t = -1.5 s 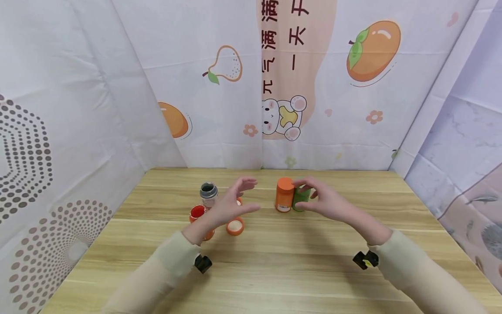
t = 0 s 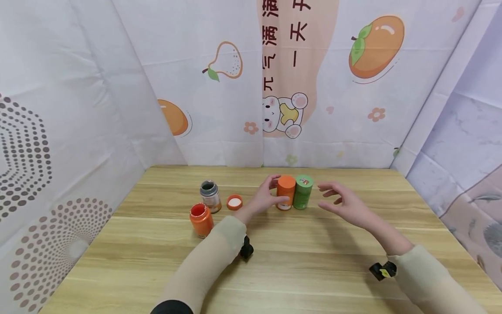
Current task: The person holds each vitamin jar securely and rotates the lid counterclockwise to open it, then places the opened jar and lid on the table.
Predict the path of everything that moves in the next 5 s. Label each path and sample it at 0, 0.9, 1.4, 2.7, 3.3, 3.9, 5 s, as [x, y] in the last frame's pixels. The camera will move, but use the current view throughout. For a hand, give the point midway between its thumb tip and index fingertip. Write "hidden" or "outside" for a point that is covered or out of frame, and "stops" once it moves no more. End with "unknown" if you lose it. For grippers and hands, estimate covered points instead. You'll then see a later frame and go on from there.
orange vitamin jar: [285, 196] [285, 196] [282, 194] [271, 195] [271, 201] [272, 202] [275, 204]
orange jar lid: [286, 182] [286, 182] [284, 179] [285, 185] [288, 195] [289, 196] [294, 199]
left hand: [284, 186] [288, 192] [286, 189] [278, 194] [276, 206] [278, 207] [283, 208]
right hand: [318, 196] [329, 197] [328, 192] [306, 178] [293, 190] [286, 198] [292, 201]

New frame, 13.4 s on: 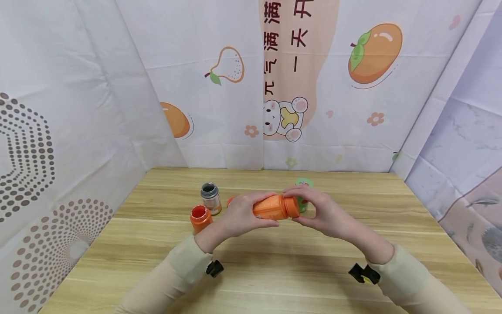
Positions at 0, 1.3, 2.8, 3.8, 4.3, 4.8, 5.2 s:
orange jar lid: [292, 207] [291, 206] [291, 207] [294, 205] [296, 204] [301, 198] [303, 195]
left hand: [278, 211] [278, 214] [278, 216] [273, 213] [272, 211] [271, 208] [269, 205]

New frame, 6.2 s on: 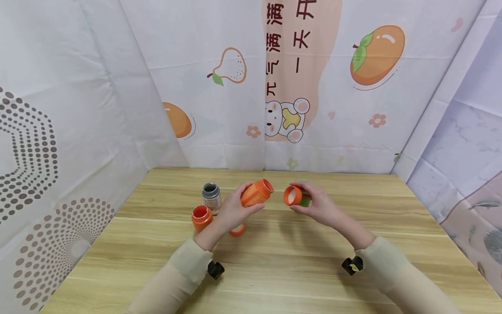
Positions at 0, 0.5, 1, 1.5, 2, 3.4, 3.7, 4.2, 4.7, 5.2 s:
orange jar lid: [293, 195] [289, 199] [284, 203] [282, 205] [283, 205] [279, 205] [277, 206] [271, 210] [268, 215] [268, 218]
left hand: [258, 194] [256, 189] [257, 187] [259, 188] [260, 191] [253, 181] [250, 178] [245, 180] [242, 185] [239, 187]
right hand: [290, 198] [286, 202] [281, 205] [280, 206] [280, 207] [279, 206] [277, 207] [269, 213] [267, 218] [266, 221]

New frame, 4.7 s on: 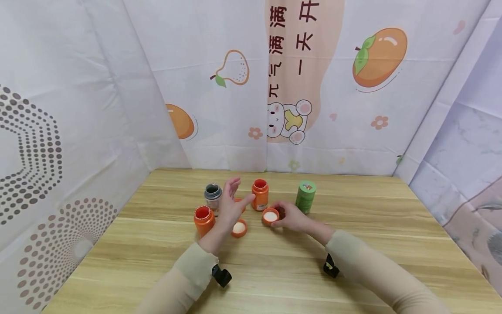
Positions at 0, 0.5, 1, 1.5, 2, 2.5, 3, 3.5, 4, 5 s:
left hand: [244, 186] [242, 188] [244, 188] [254, 193] [263, 198] [276, 200] [287, 196] [294, 191] [300, 191] [307, 199]
right hand: [269, 219] [268, 222] [269, 221] [282, 221] [303, 222] [321, 217] [333, 210] [342, 203] [352, 200] [360, 197]

